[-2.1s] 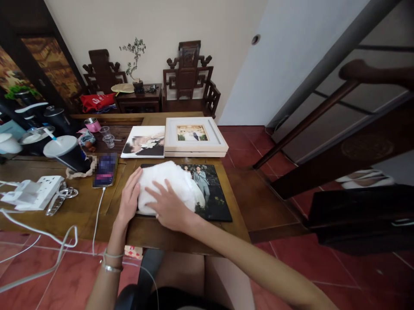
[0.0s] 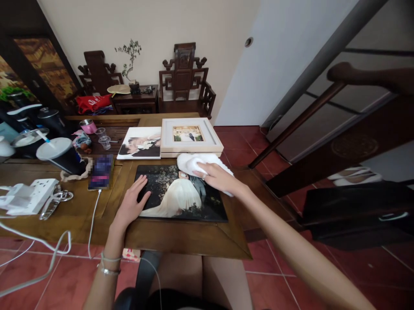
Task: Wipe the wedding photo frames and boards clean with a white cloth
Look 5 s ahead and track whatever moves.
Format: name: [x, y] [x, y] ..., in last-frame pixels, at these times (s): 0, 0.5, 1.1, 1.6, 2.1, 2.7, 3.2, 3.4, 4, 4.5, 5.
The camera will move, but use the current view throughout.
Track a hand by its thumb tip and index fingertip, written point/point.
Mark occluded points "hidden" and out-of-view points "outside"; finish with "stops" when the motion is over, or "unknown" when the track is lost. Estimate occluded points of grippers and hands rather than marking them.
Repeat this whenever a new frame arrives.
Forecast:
white cloth: [203, 168] [207, 213] [198, 197] [188, 173] [186, 222] [180, 183] [180, 181] [178, 173] [198, 185] [155, 166] [208, 171]
right hand: [196, 176]/[195, 179] [218, 243]/[203, 245] [195, 227]/[181, 223] [180, 188]/[172, 185] [181, 252]/[170, 249] [171, 209]/[159, 202] [172, 195]/[167, 195] [163, 188]/[156, 184] [194, 202]/[188, 195] [142, 172]/[141, 171] [199, 187]/[194, 187]

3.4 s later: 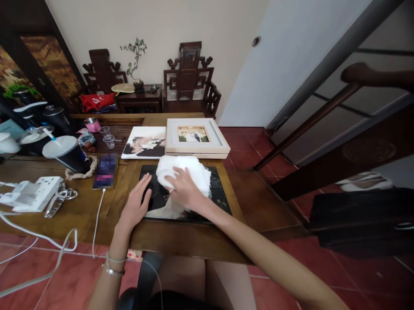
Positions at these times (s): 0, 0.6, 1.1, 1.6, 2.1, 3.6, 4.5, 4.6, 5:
white cloth: [184, 174] [204, 187] [160, 166] [214, 172] [206, 203] [208, 221] [193, 219] [189, 202] [187, 174]
right hand: [168, 189]/[161, 184] [201, 204]/[194, 197] [147, 172]/[146, 171] [205, 188]/[200, 188] [207, 223]/[203, 224] [210, 250]/[192, 245] [193, 247]/[176, 241] [190, 222]/[175, 219] [177, 194]/[167, 187]

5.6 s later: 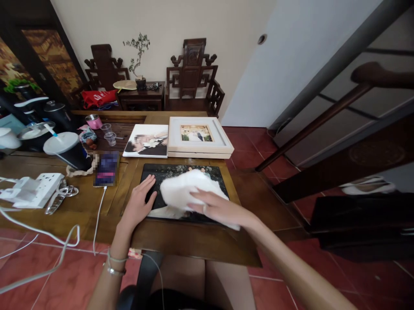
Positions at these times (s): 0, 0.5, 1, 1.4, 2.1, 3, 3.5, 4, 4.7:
white cloth: [194, 192] [177, 206] [192, 174] [177, 169] [202, 211] [200, 194] [218, 196] [210, 177] [215, 221]
left hand: [156, 192]/[158, 180] [146, 186]/[150, 174] [156, 192]/[158, 179] stops
right hand: [189, 202]/[182, 198] [167, 235]/[156, 227] [176, 178]/[170, 172] [165, 178]/[163, 171] [198, 237]/[190, 235] [194, 212]/[187, 203] [211, 223]/[201, 222] [202, 183]/[197, 183] [219, 247]/[212, 249]

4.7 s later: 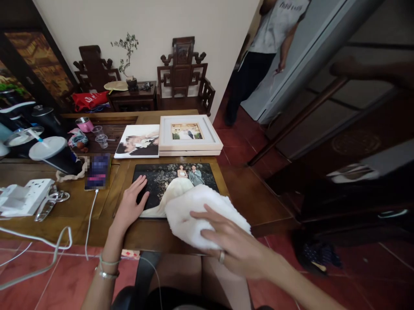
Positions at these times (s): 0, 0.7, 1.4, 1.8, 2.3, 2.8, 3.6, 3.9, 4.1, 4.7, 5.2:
white cloth: [205, 218] [204, 221] [188, 198] [180, 180] [184, 202] [181, 172] [189, 178] [161, 195] [180, 204] [156, 167] [210, 184]
left hand: [149, 192]/[150, 180] [149, 192]/[149, 180] [148, 192]/[150, 180] [148, 193]/[150, 180] [147, 192]/[150, 180] [147, 192]/[150, 180] [142, 189]/[147, 178] [128, 187]/[134, 173] [142, 190]/[145, 178] [146, 192]/[148, 181] [146, 192]/[149, 180]
right hand: [208, 243]/[202, 245] [201, 251]/[189, 247] [180, 229]/[167, 222] [169, 194]/[166, 193] [179, 231]/[165, 226] [166, 186]/[161, 182] [173, 194]/[166, 190] [154, 224]/[143, 220] [177, 227]/[171, 223] [143, 175]/[143, 170] [199, 205]/[195, 207]

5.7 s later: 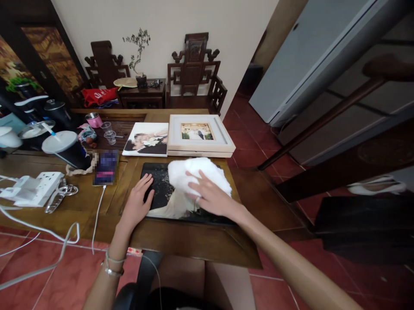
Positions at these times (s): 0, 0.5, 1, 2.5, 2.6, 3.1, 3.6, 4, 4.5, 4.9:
white cloth: [199, 178] [197, 217] [192, 173] [199, 191] [200, 174] [206, 217] [208, 165] [214, 218] [217, 169] [223, 219]
right hand: [190, 193]/[186, 193] [190, 250]/[181, 244] [180, 193]/[173, 188] [194, 210]/[186, 209] [190, 187]/[186, 187] [199, 246]/[188, 242] [197, 175]/[196, 178] [209, 252]/[198, 249] [208, 178]/[206, 182] [226, 251]/[217, 254]

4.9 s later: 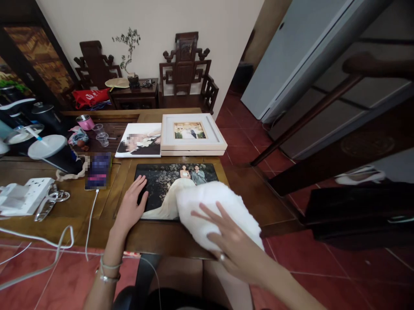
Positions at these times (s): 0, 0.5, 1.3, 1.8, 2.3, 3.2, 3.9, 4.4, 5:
white cloth: [217, 217] [210, 167] [212, 177] [216, 211] [209, 166] [196, 173] [181, 176] [184, 217] [168, 183]
left hand: [148, 192]/[150, 179] [147, 192]/[149, 180] [148, 192]/[148, 179] [147, 191]/[149, 179] [147, 191]/[150, 180] [147, 192]/[149, 180] [147, 192]/[150, 178] [147, 191]/[149, 179] [129, 185]/[133, 170]
right hand: [220, 249]/[212, 253] [202, 178]/[200, 182] [206, 186]/[204, 190] [212, 239]/[209, 244] [197, 178]/[197, 182] [183, 187]/[179, 185] [170, 194]/[166, 192] [172, 245]/[164, 240] [156, 213]/[148, 207]

